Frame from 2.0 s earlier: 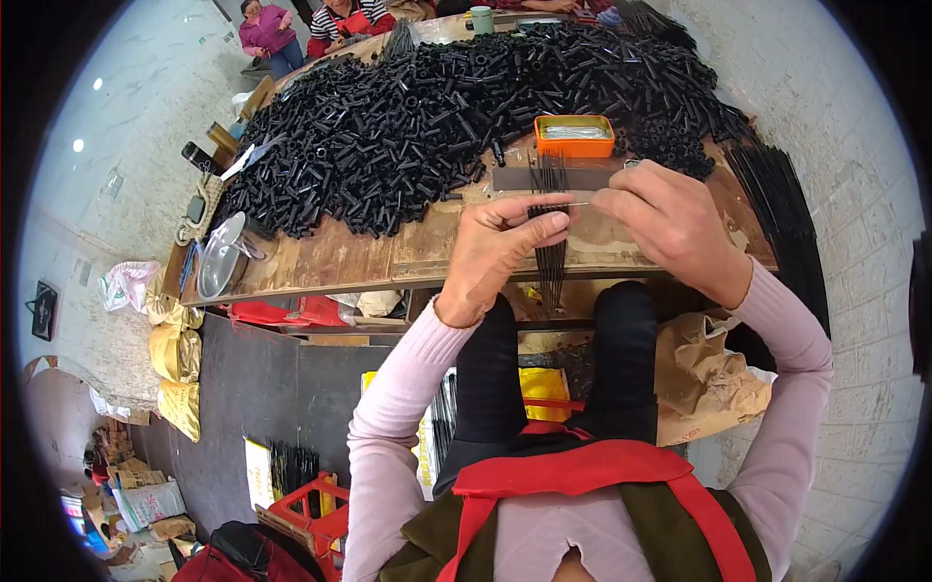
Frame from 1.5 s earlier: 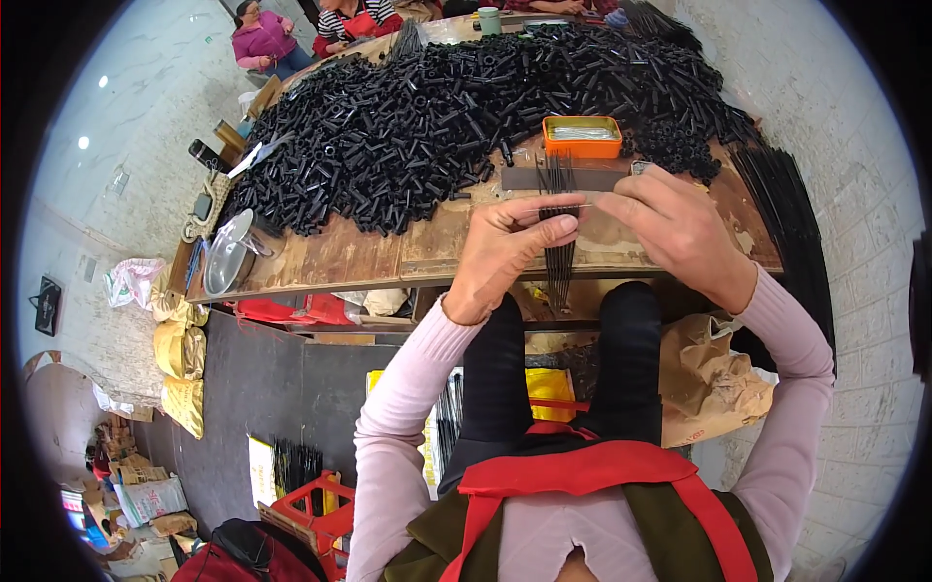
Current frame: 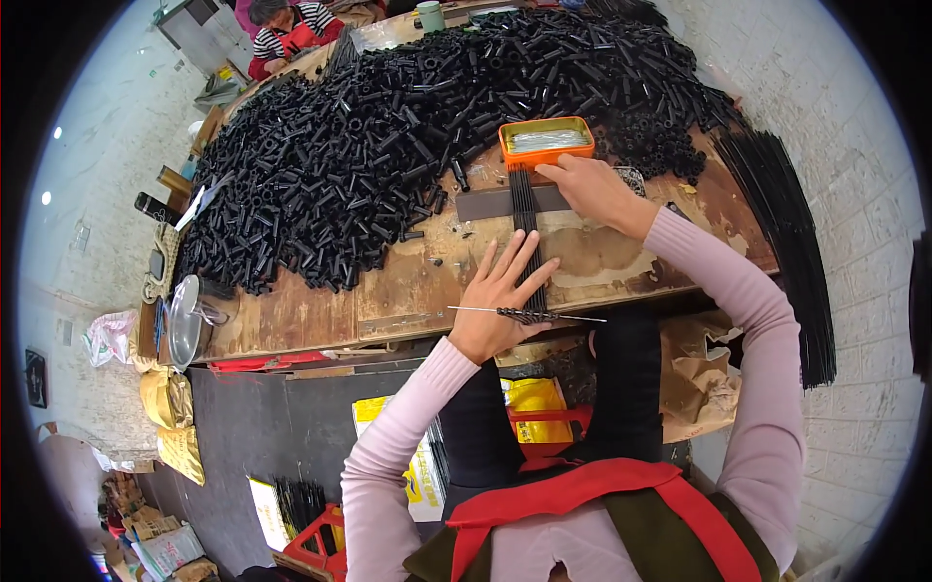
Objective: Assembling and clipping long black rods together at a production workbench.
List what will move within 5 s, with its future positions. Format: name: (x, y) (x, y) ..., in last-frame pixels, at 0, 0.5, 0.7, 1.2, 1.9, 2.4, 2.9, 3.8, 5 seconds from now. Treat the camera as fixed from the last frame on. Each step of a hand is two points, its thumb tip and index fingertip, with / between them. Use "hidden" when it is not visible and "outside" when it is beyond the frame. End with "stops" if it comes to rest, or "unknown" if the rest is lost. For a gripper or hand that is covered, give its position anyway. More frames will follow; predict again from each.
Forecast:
bundle of long black rods: (527, 247) (529, 249) (530, 250) (532, 285) (535, 334) (533, 342) (534, 341) (535, 338) (545, 248)
thin silver wire: (527, 314) (524, 316) (523, 317) (530, 388) (537, 485) (525, 498) (529, 495) (536, 491) hidden
right hand: (562, 182)/(545, 168) (552, 180)/(537, 168) (549, 171)/(537, 162) (561, 166)/(560, 160) (559, 132)/(555, 133) (558, 185)/(542, 179) (558, 185)/(542, 179) (536, 178)/(529, 166) (659, 159)/(649, 46)

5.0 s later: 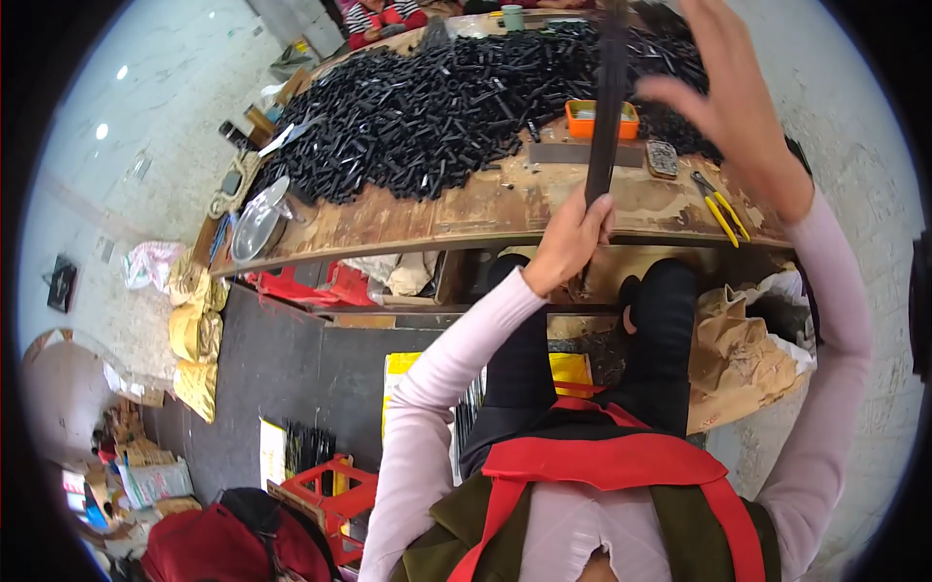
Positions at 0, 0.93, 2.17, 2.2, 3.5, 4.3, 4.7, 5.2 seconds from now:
bundle of long black rods: (601, 157) (599, 286) (593, 281) (594, 282) (590, 390) (592, 395) stops
left hand: (610, 199)/(611, 216) (599, 374)/(601, 363) (489, 153)/(490, 149) (488, 163)/(489, 156) (520, 262)/(528, 266) (545, 287)/(551, 285) (545, 289)/(546, 286) (545, 287)/(545, 269)
right hand: (655, 70)/(644, 23) (593, 287)/(587, 310) (580, 272)/(580, 267) (581, 273)/(580, 268) (570, 340)/(566, 339) stops

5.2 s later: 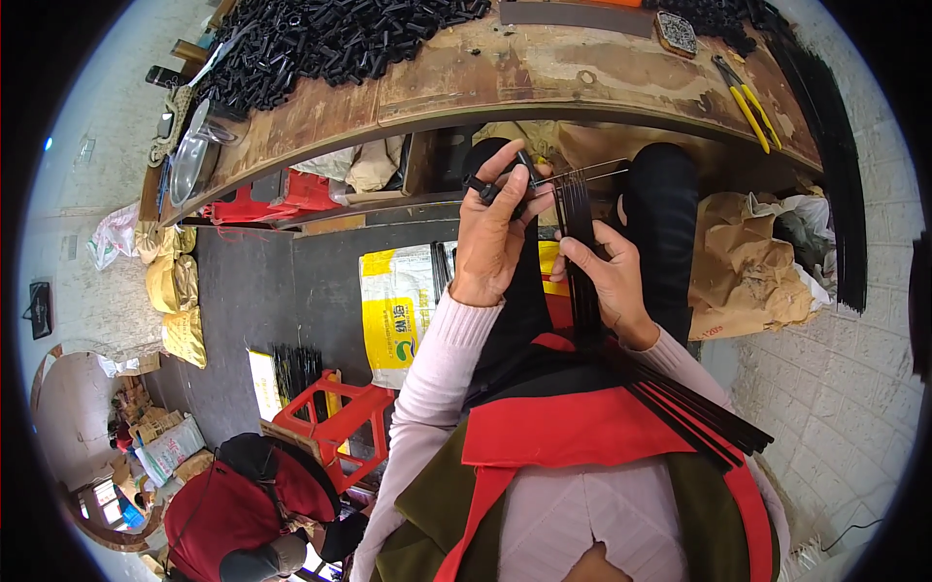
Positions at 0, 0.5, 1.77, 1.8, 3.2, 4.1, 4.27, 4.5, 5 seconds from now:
bundle of long black rods: (585, 317) (586, 319) (586, 318) (586, 318) (589, 328) (584, 333) (584, 330) (584, 332) (585, 338)
long black plastic sleeve: (482, 189) (489, 190) (490, 201) (492, 201) (511, 215) (540, 145) (539, 140) (539, 140) (552, 144)
short black plastic cap: (526, 164) (535, 166) (543, 170) (541, 171) (549, 185) (551, 193) stops
left hand: (522, 173)/(520, 148) (528, 175)/(530, 167) (539, 195)/(522, 178) (538, 195)/(521, 176) (538, 199)/(566, 193) (537, 155)/(550, 146) (540, 152)/(539, 144) (537, 150)/(535, 134) (545, 145)/(552, 137)
right hand: (565, 243)/(559, 238) (563, 243)/(558, 238) (561, 243)/(558, 238) (561, 244)/(558, 238) (574, 236)/(559, 223) (564, 239)/(547, 208) (567, 238)/(549, 208) (568, 235)/(550, 205) (570, 237)/(552, 201)

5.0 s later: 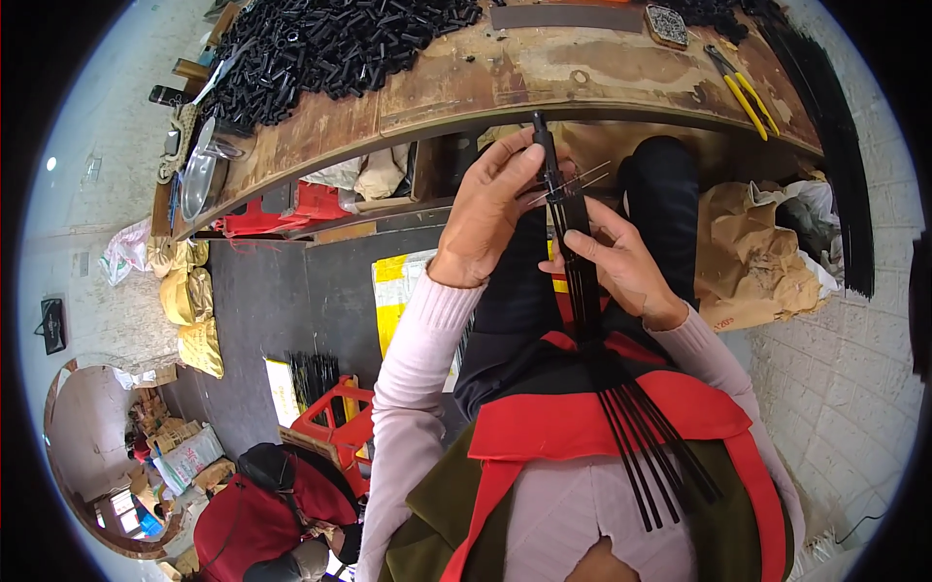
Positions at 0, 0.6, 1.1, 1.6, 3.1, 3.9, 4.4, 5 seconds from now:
bundle of long black rods: (588, 335) (587, 333) (590, 335) (589, 335) (526, 234) (508, 212) (503, 191) (500, 198)
thin silver wire: (571, 180) (569, 181) (573, 182) (566, 181) (540, 167) (525, 156) (526, 142) (535, 146)
thin silver wire: (574, 191) (570, 192) (575, 191) (568, 190) (545, 172) (529, 163) (530, 149) (539, 154)
long black plastic sleeve: (546, 147) (537, 150) (543, 156) (538, 159) (494, 145) (475, 145) (482, 117) (503, 109)
left hand: (538, 149)/(546, 140) (543, 158)/(533, 143) (548, 167)/(545, 153) (541, 196)/(519, 148) (509, 203)/(498, 157) (503, 201)/(491, 155) (479, 164)/(494, 147) (542, 172)/(524, 152)
right hand: (569, 237)/(551, 202) (565, 238)/(548, 208) (572, 238)/(551, 210) (568, 234)/(549, 209) (539, 220)/(534, 201) (528, 211)/(521, 204) (543, 193)/(534, 185) (545, 193)/(542, 177)

